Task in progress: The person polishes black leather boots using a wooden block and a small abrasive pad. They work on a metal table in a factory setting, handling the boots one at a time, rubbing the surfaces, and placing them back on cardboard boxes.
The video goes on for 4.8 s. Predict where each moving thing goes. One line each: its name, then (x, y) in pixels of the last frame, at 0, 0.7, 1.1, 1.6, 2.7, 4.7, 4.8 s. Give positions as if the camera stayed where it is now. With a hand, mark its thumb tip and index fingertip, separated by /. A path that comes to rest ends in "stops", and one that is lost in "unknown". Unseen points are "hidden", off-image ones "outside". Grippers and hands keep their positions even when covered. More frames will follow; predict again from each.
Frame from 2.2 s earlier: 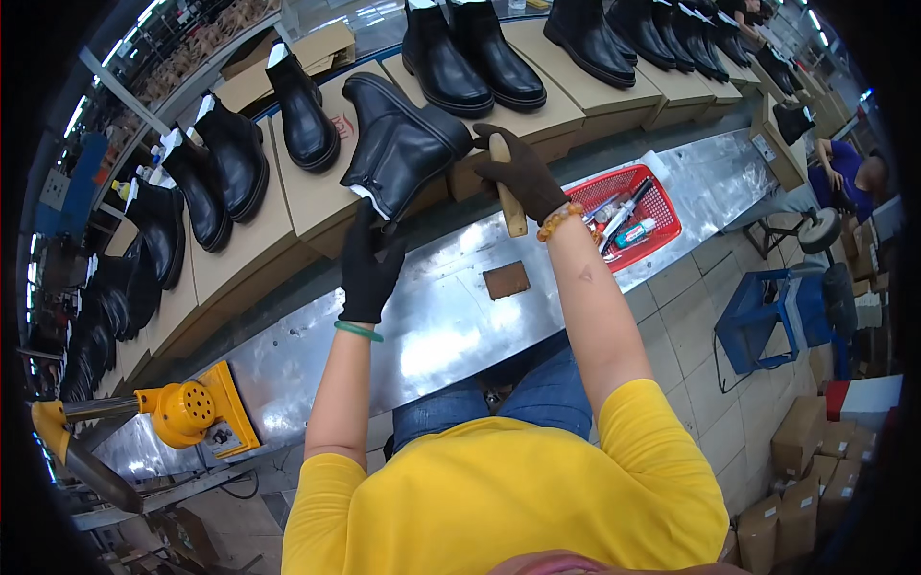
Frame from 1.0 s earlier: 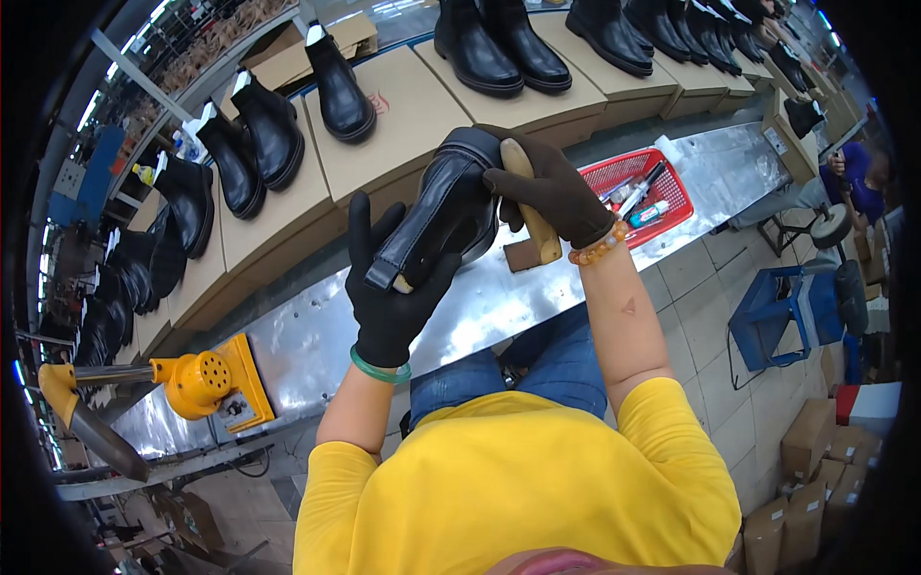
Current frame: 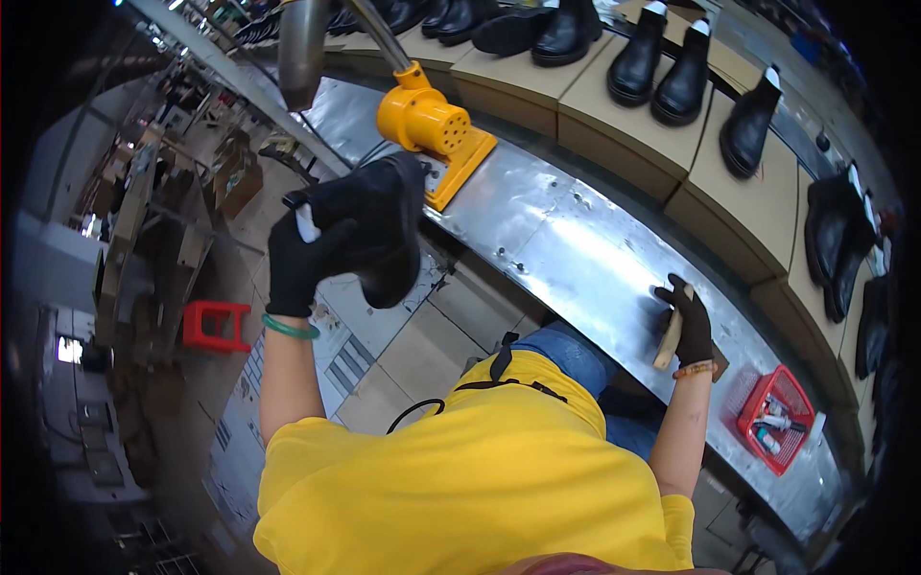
black leather ankle boot: (367, 223) (297, 191) (309, 183) (301, 187) (617, 216) (749, 320) (747, 341)
wooden polishing stick: (673, 329) (667, 334) (668, 334) (667, 333) (702, 335) (817, 322) (820, 337)
left hand: (350, 226)/(338, 195) (275, 176)/(263, 171) (295, 192)/(280, 175) (265, 180)/(260, 176) (590, 227)/(589, 188) (720, 343)/(744, 292) (710, 368)/(747, 319)
right hand: (676, 290)/(671, 277) (676, 295)/(669, 285) (677, 294)/(670, 285) (676, 293)/(668, 286) (689, 321)/(693, 319) (854, 327)/(838, 312) (856, 332)/(840, 322)

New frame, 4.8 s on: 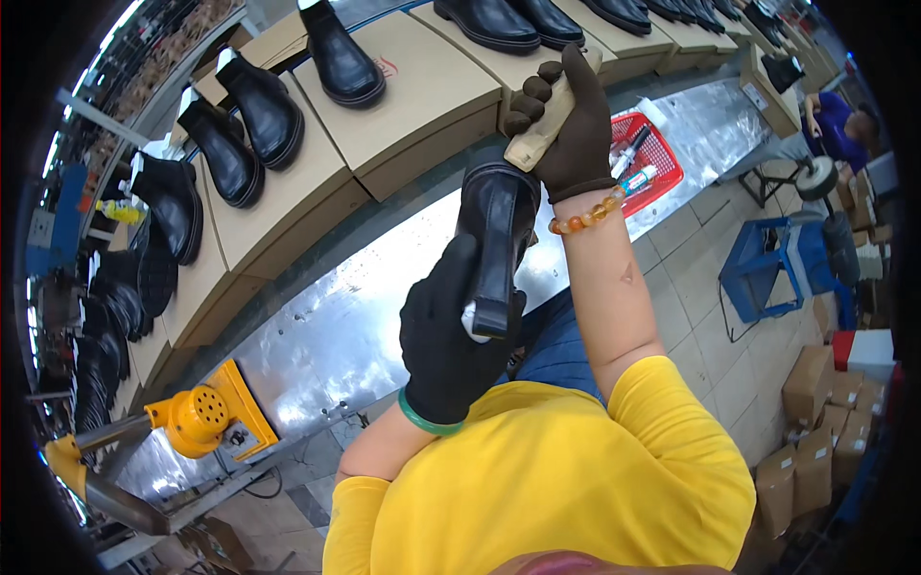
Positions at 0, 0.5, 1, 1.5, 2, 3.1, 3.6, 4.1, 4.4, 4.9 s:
black leather ankle boot: (497, 241) (506, 265) (508, 281) (442, 245) (428, 245) (376, 134) (438, 38) (420, 22) stops
wooden polishing stick: (551, 112) (573, 123) (540, 121) (515, 109) (490, 110) (502, 248) (485, 138) (473, 98) (467, 111) (477, 267)
left hand: (507, 297)/(466, 240) (523, 330)/(498, 275) (522, 342)/(500, 285) (442, 297)/(402, 252) (432, 290)/(395, 245) (319, 174)/(306, 143) (440, 46)/(414, 30) (427, 141)/(405, 107) (427, 138)/(406, 104) (423, 149)/(401, 120)
right hand: (574, 52)/(548, 72) (547, 82)/(545, 115) (493, 89)/(504, 116) (503, 54)/(496, 79) (479, 56)/(476, 80) (480, 239)/(484, 208) (479, 96)/(479, 107) (447, 91)/(465, 92) (442, 107)/(460, 91) (461, 276)/(463, 257)

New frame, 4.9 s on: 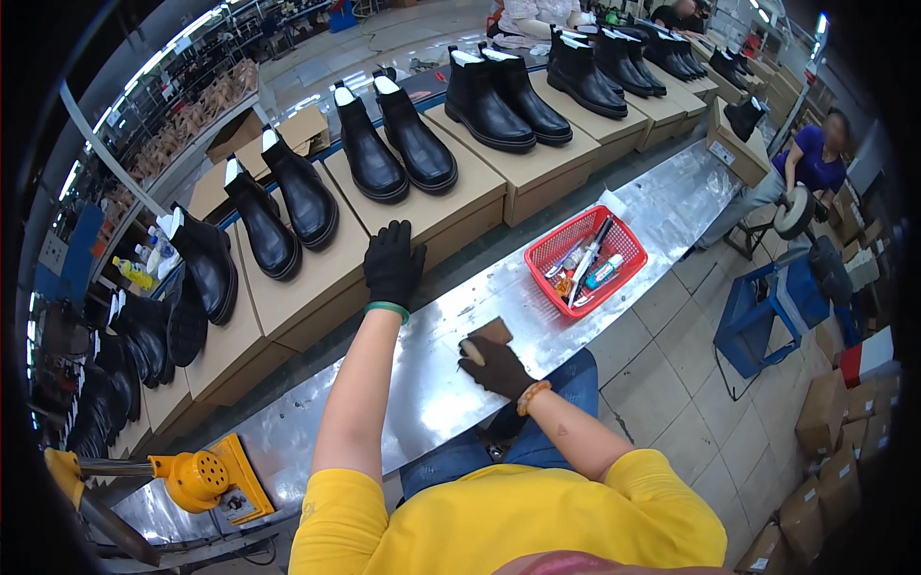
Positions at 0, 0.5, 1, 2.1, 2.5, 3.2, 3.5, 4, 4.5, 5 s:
wooden polishing stick: (475, 355) (499, 334) (456, 343) (440, 344) (444, 349) (450, 342) (465, 343) hidden hidden hidden
left hand: (426, 253)/(407, 226) (479, 333)/(467, 299) (462, 327)/(446, 294) (464, 310)/(455, 280) (461, 294)/(449, 273) (422, 315)/(418, 283) (499, 349)/(499, 312) (488, 359)/(491, 323) (486, 364)/(487, 330) (492, 353)/(487, 324)
right hand: (461, 364)/(463, 348) (475, 332)/(483, 312) (449, 355)/(454, 332) (437, 358)/(446, 341) (439, 358)/(449, 341) (434, 360)/(437, 325) (449, 344)/(431, 329) (435, 372)/(434, 338) stops

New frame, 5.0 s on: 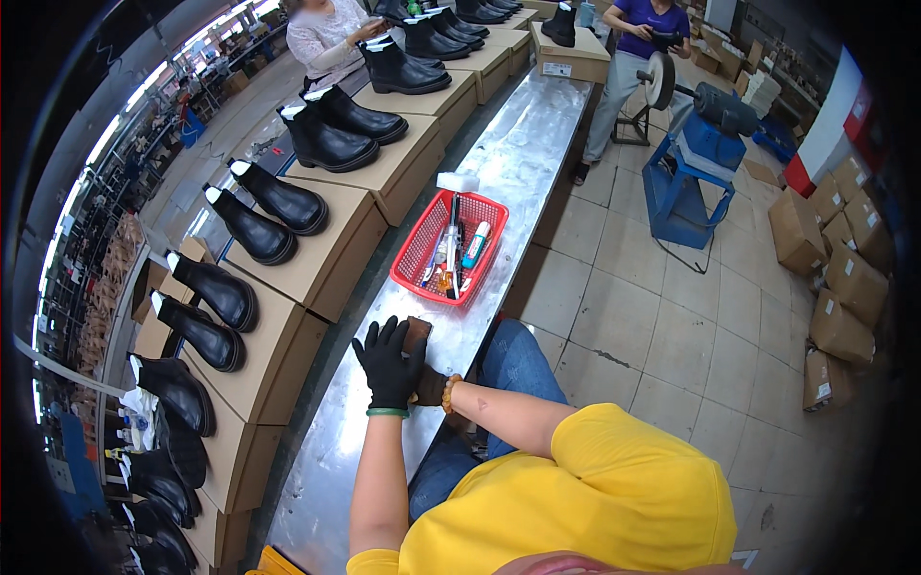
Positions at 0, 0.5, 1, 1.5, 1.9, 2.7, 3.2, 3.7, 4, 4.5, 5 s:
left hand: (423, 345)/(406, 324) (409, 348)/(384, 325) (411, 346)/(383, 325) (412, 347)/(381, 324) (420, 344)/(394, 324) (407, 360)/(388, 345) (417, 359)/(397, 340) (413, 367)/(392, 351) (419, 358)/(393, 340) (422, 366)/(395, 346) (391, 394)/(371, 365)
right hand: (390, 389)/(375, 365) (390, 371)/(376, 350) (401, 343)/(377, 342) unknown

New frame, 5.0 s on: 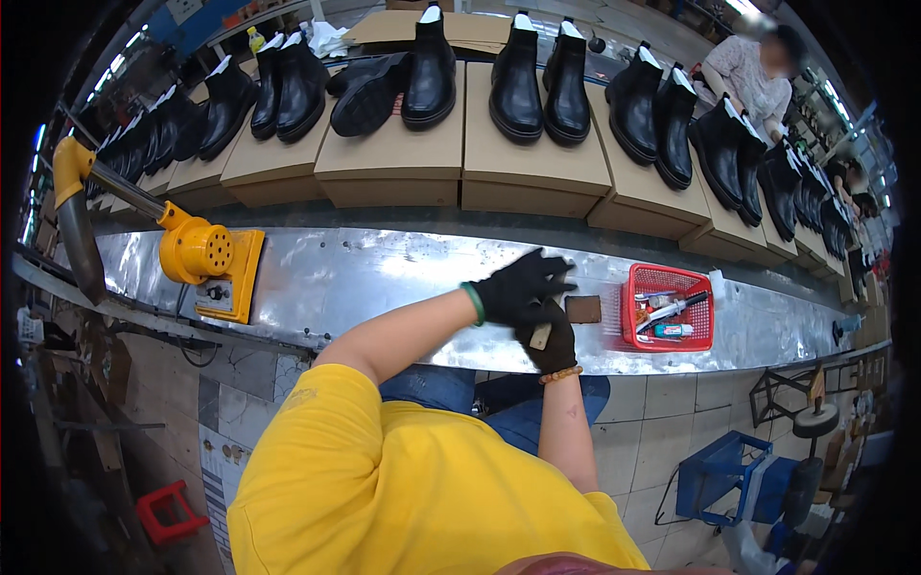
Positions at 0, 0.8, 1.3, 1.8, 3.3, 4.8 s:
wooden polishing stick: (543, 331) (549, 308) (535, 265) (582, 315) (373, 302) (415, 297)
black leather ankle boot: (368, 95) (351, 95) (383, 254) (466, 305) (224, 324) (149, 347)
left hand: (554, 319)/(575, 288) (337, 106)/(322, 90) (264, 233)/(282, 187) (373, 262)/(428, 255) (242, 315)/(191, 291) (127, 357)/(131, 329)
right hand: (541, 308)/(535, 289) (554, 304)/(537, 290) (511, 279)/(495, 258) (503, 322)/(499, 302) (354, 321)/(347, 304) (398, 300)/(401, 289)

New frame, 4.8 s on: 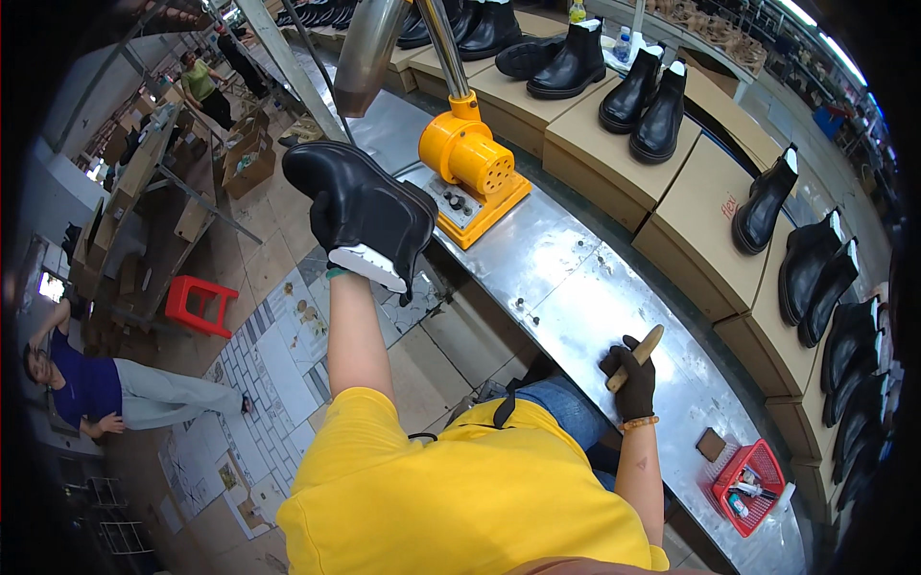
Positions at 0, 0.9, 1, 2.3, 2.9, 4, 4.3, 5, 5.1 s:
wooden polishing stick: (635, 358) (645, 351) (652, 350) (809, 419) (815, 411) (733, 446) (720, 462) (722, 460) (722, 455)
black leather ankle boot: (364, 208) (450, 243) (470, 249) (700, 401) (696, 422) (651, 379) (655, 384) (670, 387) (659, 379)
left hand: (323, 195)/(346, 173) (456, 235)/(432, 193) (477, 242)/(465, 198) (705, 418)/(728, 359) (700, 441)/(732, 374) (647, 314)/(646, 328) (663, 311)/(670, 320) (686, 337)/(688, 319) (672, 334)/(678, 319)
right hand: (625, 351)/(625, 340) (646, 342)/(646, 331) (654, 340)/(651, 329) (825, 398)/(798, 404) (830, 383)/(808, 399) (754, 434)/(742, 435) (742, 454)/(728, 456) (744, 453)/(732, 454) (744, 450)/(734, 449)

